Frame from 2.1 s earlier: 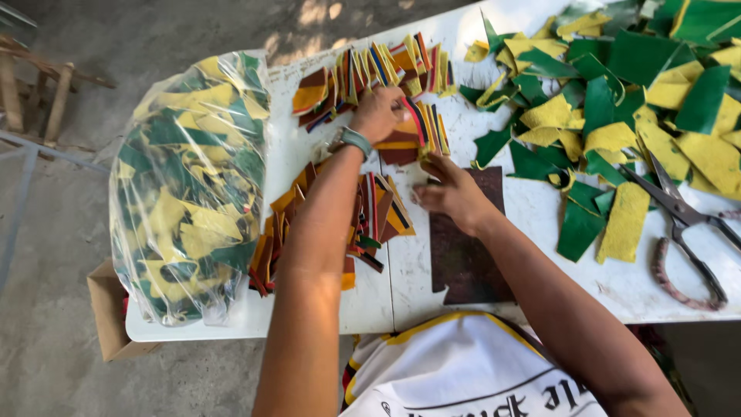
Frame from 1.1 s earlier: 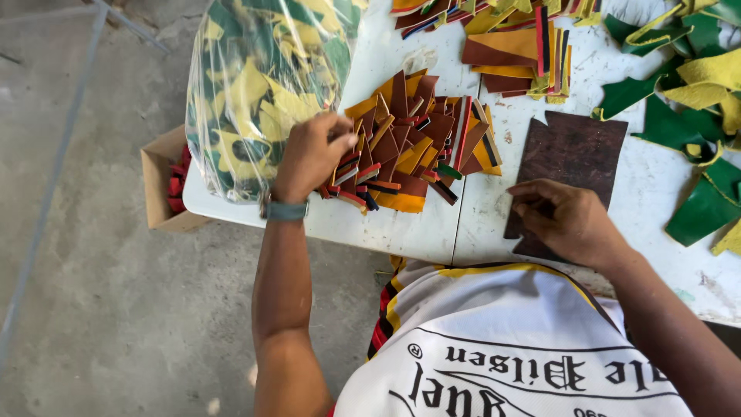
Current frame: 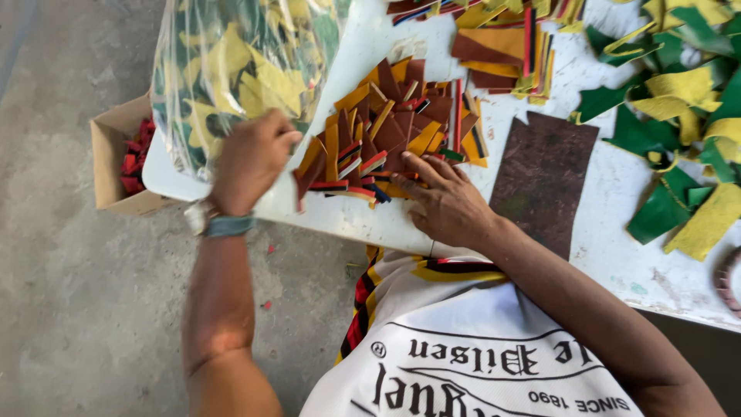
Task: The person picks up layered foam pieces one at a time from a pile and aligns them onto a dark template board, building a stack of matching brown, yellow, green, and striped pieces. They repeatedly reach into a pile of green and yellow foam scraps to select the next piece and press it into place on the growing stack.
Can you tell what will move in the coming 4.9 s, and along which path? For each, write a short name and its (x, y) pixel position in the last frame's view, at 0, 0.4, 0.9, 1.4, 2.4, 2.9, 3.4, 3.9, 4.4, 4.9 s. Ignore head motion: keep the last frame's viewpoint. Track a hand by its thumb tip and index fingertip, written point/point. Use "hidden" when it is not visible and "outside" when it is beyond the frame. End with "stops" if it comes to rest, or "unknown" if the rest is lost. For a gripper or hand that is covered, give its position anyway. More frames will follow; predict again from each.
brown and yellow piece with red edge strip: hidden (305, 159) (275, 148) (530, 179) (532, 195) (534, 193) (533, 191) (546, 187) (554, 189) (555, 188)
left hand: (299, 136)/(287, 139) (322, 183)/(310, 145) (269, 164)/(273, 149) (519, 130)/(536, 123) (526, 178)/(521, 166) (528, 179)/(532, 152) (571, 282)/(566, 214) (534, 205)/(552, 176) (536, 215)/(564, 197) (551, 220)/(562, 197)
right hand: (414, 215)/(396, 176) (406, 213)/(392, 176) (407, 216)/(389, 177) (549, 179)/(570, 132) (573, 275)/(578, 245) (576, 279)/(579, 264) (578, 276)/(577, 263) (576, 274)/(579, 259) (587, 282)/(587, 264) (697, 217)/(684, 206)

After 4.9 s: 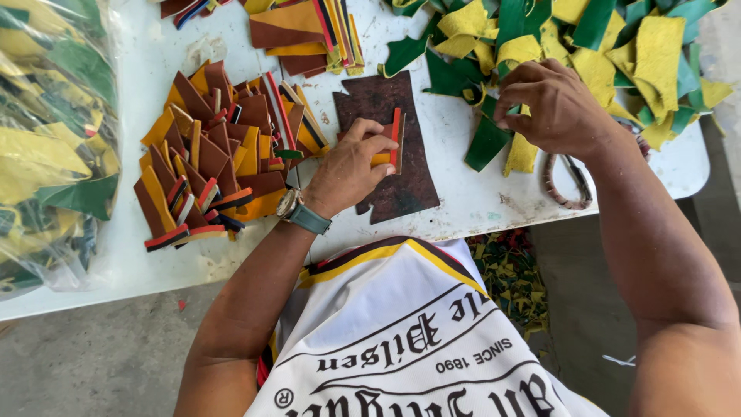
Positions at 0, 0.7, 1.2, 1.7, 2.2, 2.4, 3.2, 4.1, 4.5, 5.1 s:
brown and yellow piece with red edge strip: (383, 142) (382, 145) (375, 142) (372, 143) (360, 126) (359, 129) (358, 135) (368, 159) (347, 186) (386, 143)
oblong green scrap: (486, 142) (505, 72) (410, 142) (410, 142) (409, 137) (409, 138) (405, 134) (407, 139) (397, 132) (399, 99)
left hand: (394, 172)/(395, 147) (392, 172)/(394, 146) (384, 169)/(387, 144) (369, 159)/(386, 142) (373, 172)/(386, 141) (366, 158)/(383, 120) (349, 113)/(380, 76) (388, 137)/(378, 122) (361, 167)/(354, 157) (364, 117)/(355, 111)
right hand: (499, 126)/(489, 120) (517, 69)/(516, 68) (415, 142)/(425, 128) (417, 139)/(424, 133) (417, 135)/(421, 123) (415, 134)/(419, 123) (405, 152)/(404, 122) (413, 165)/(403, 133) (382, 160)/(404, 137) (405, 129)/(393, 99)

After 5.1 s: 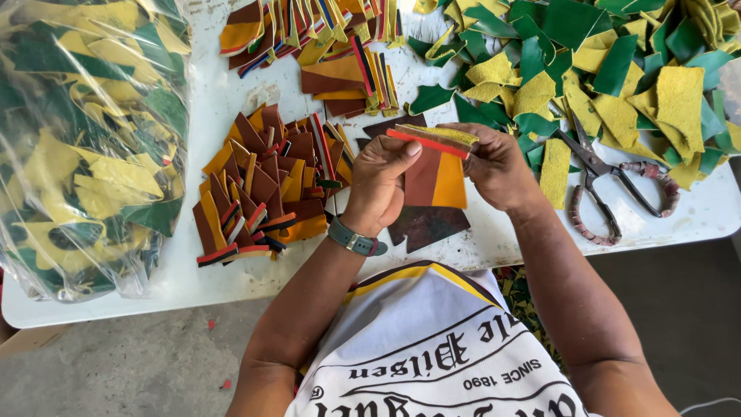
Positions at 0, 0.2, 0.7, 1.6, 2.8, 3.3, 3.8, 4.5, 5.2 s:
brown and yellow piece with red edge strip: (434, 173) (438, 170) (428, 168) (328, 80) (334, 83) stops
brown piece with yellow band and red-black edge: hidden hidden hidden hidden (213, 213) (195, 253) (406, 188) (412, 182) (410, 180)
left hand: (413, 150)/(406, 145) (419, 147)/(411, 142) (416, 140)/(403, 136) (340, 56)/(335, 35) (234, 220)/(201, 190) (198, 230)/(172, 228) (390, 176)/(381, 171) (390, 170)/(389, 160) (388, 174)/(387, 157)
right hand: (450, 160)/(440, 134) (447, 157)/(439, 139) (446, 159)/(433, 135) (409, 181)/(412, 150) (348, 219)/(329, 177) (340, 233)/(318, 189) (437, 254)/(434, 212) (436, 252)/(445, 223) (446, 242)/(446, 215)

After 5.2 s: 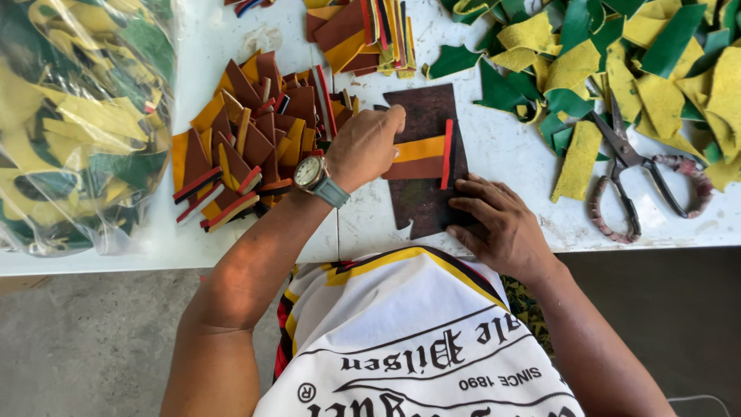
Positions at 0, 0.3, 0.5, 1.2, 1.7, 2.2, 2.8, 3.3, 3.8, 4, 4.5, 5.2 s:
brown piece with yellow band and red-black edge: (418, 158) (420, 156) (427, 157) (432, 153) (429, 155) (432, 156) (430, 161) (431, 160) (430, 158) (431, 161) (419, 157) (431, 164)
jagged green scrap: (452, 61) (452, 61) (452, 61) (452, 61) (452, 61) (441, 65) (468, 156) (465, 162) (462, 159) stops
left hand: (394, 148)/(395, 129) (406, 157)/(415, 142) (409, 185)/(417, 149) (431, 175)/(420, 151) (423, 176)/(437, 150) (426, 176)/(439, 155) (421, 180)/(437, 157) (425, 179)/(444, 160) (418, 178)/(445, 169) (414, 176)/(443, 168) (432, 183)/(451, 163) (426, 172)/(441, 135)
right hand: (451, 230)/(454, 201) (452, 229)/(455, 201) (452, 229)/(456, 200) (450, 230)/(457, 207) (464, 71)/(449, 47) (464, 74)/(436, 46) (485, 153)/(485, 152) (483, 159)/(482, 156) (474, 155)/(466, 137) (467, 168)/(461, 132) (465, 165)/(458, 124) (467, 168)/(460, 123)

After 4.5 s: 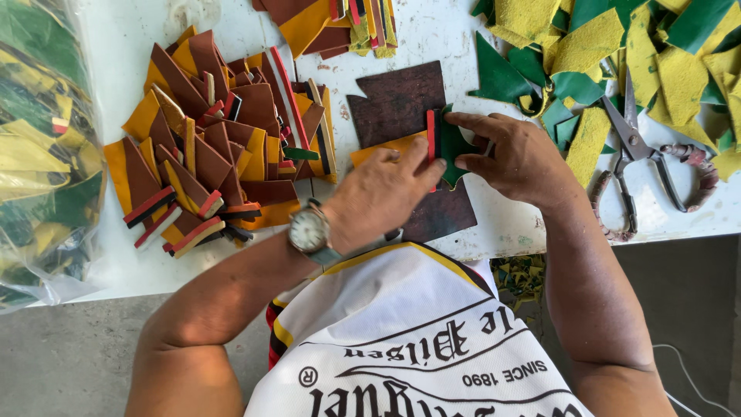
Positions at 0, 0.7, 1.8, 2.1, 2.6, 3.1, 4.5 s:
brown piece with yellow band and red-black edge: (403, 148) (417, 159) (408, 173) (393, 174) (325, 143) (284, 52) (274, 13)
jagged green scrap: (453, 149) (453, 151) (444, 159) (426, 155) (360, 117) (314, 29) hidden
left hand: (418, 184)/(439, 160) (412, 171)/(427, 128) (402, 134)/(386, 122) (385, 142)/(364, 122) (328, 115)/(321, 105) (290, 28)/outside (255, 130)/(234, 88)
right hand: (454, 163)/(447, 115) (456, 166)/(449, 112) (464, 187)/(430, 133) (424, 169)/(413, 137) (364, 143)/(362, 110) (337, 106)/(335, 75) (327, 187)/(322, 151)

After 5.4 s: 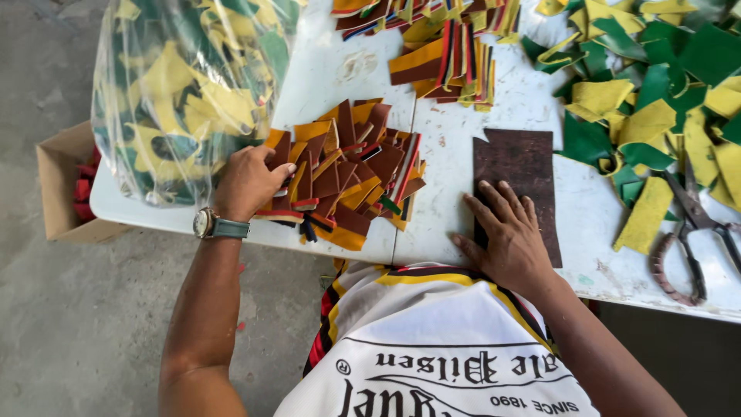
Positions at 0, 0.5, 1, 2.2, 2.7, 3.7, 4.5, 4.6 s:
tapered brown and yellow piece with red-black edge: hidden (280, 152) (367, 169) (526, 149) (493, 197) (487, 198) stops
left hand: (289, 168)/(272, 156) (278, 154)/(274, 151) (356, 191)/(350, 187) (482, 222)/(465, 166) (470, 235)/(463, 163) (458, 221)/(459, 164) (450, 216)/(460, 161) (451, 217)/(461, 162)
right hand: (455, 238)/(467, 193) (445, 230)/(456, 193) (430, 191)/(426, 170) (559, 164)/(558, 155) (524, 196)/(532, 181) (517, 271)/(535, 231) (515, 276)/(533, 245) (514, 274)/(533, 245)

